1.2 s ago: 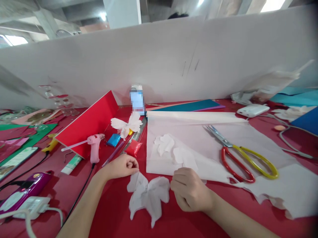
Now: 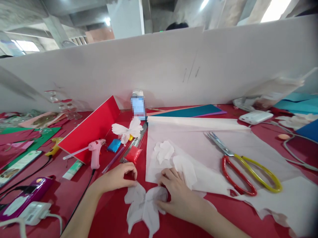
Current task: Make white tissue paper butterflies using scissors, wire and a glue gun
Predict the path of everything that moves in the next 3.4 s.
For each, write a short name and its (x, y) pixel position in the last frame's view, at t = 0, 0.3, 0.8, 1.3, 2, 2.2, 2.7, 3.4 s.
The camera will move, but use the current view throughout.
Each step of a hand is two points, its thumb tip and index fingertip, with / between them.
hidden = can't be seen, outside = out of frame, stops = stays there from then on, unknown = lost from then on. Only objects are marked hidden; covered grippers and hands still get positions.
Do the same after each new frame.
pleated white tissue butterfly: (128, 131) (128, 131) (128, 131) (128, 131) (130, 130) (130, 128) (130, 121) (127, 124)
left hand: (136, 183)/(134, 180) (137, 181)/(137, 180) (136, 178)/(134, 179) (131, 179)/(132, 177) (124, 135)/(126, 134) (125, 132)/(128, 133) (122, 134)/(125, 129) (117, 136)/(119, 132)
right hand: (159, 202)/(161, 192) (162, 191)/(162, 192) (159, 196)/(158, 195) (160, 201)/(160, 202) (170, 193)/(167, 200) (170, 193)/(167, 199) (171, 193)/(167, 199) (172, 191)/(166, 195)

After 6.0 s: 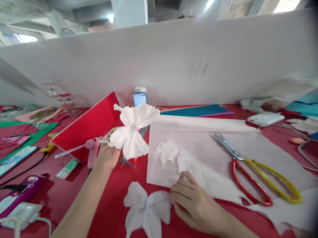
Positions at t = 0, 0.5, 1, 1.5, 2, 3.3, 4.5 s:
left hand: (120, 131)/(121, 126) (124, 136)/(124, 129) (122, 138)/(130, 134) (129, 138)/(130, 130) (117, 137)/(118, 134) (131, 190)/(135, 181) (136, 179)/(135, 178)
right hand: (176, 197)/(172, 204) (175, 197)/(173, 204) (175, 197)/(171, 205) (175, 197)/(171, 205) (175, 196)/(170, 203) (174, 224)/(162, 220) (172, 192)/(169, 187)

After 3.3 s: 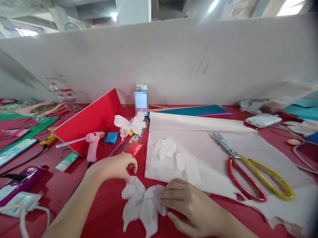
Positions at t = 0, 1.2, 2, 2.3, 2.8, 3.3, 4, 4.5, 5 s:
flat white tissue butterfly: (144, 202) (143, 199) (150, 188) (153, 187) (164, 154) (168, 131) stops
white tissue wing cutout: (189, 166) (189, 166) (189, 166) (189, 166) (189, 166) (189, 166) (188, 172) (160, 186) (137, 186)
white tissue wing cutout: hidden hidden hidden (207, 211) (207, 211) (207, 211) (207, 211) (207, 211) (160, 203)
left hand: (130, 183)/(133, 176) (134, 173)/(134, 172) (146, 161)/(146, 161) (146, 164)/(149, 157) (156, 139)/(155, 136) unknown
right hand: (170, 215)/(159, 212) (169, 186)/(166, 182) (169, 184)/(173, 191) (167, 178)/(171, 185) (177, 145)/(180, 148) (177, 121)/(176, 122) (183, 163)/(183, 157) (200, 182)/(190, 169) (160, 219)/(153, 192)

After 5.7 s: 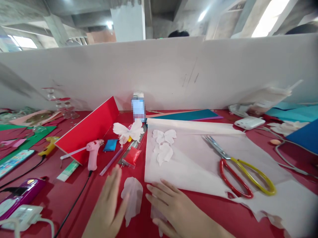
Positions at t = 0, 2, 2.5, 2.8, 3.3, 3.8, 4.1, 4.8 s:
thin wire: hidden hidden hidden hidden (163, 178) (172, 188) (185, 209) (167, 191)
left hand: (122, 192)/(119, 170) (129, 153)/(126, 151) unknown
right hand: (155, 221)/(147, 200) (164, 208)/(161, 213) (163, 207)/(162, 213) (166, 211)/(159, 212) (181, 182)/(168, 174) (175, 193)/(161, 184) (167, 210)/(154, 200) (176, 194)/(162, 194)

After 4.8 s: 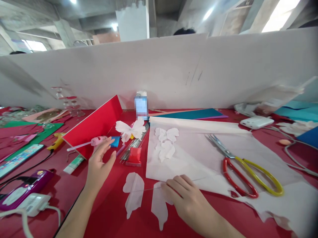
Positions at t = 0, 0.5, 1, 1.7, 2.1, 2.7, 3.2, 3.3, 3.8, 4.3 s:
thin wire: (168, 186) (180, 175) (173, 170) (174, 172) (175, 175) (176, 180) stops
left hand: (115, 151)/(114, 140) (135, 186)/(137, 180) (135, 192)/(138, 189) (136, 196)/(138, 189) (136, 199)/(138, 190) stops
right hand: (176, 189)/(162, 189) (170, 188)/(160, 188) (160, 184)/(156, 190) (160, 183)/(154, 188) (161, 186)/(156, 190) (155, 189)/(151, 192) (155, 195)/(149, 195) (155, 196)/(149, 196) (153, 196)/(149, 196) (155, 194)/(149, 194)

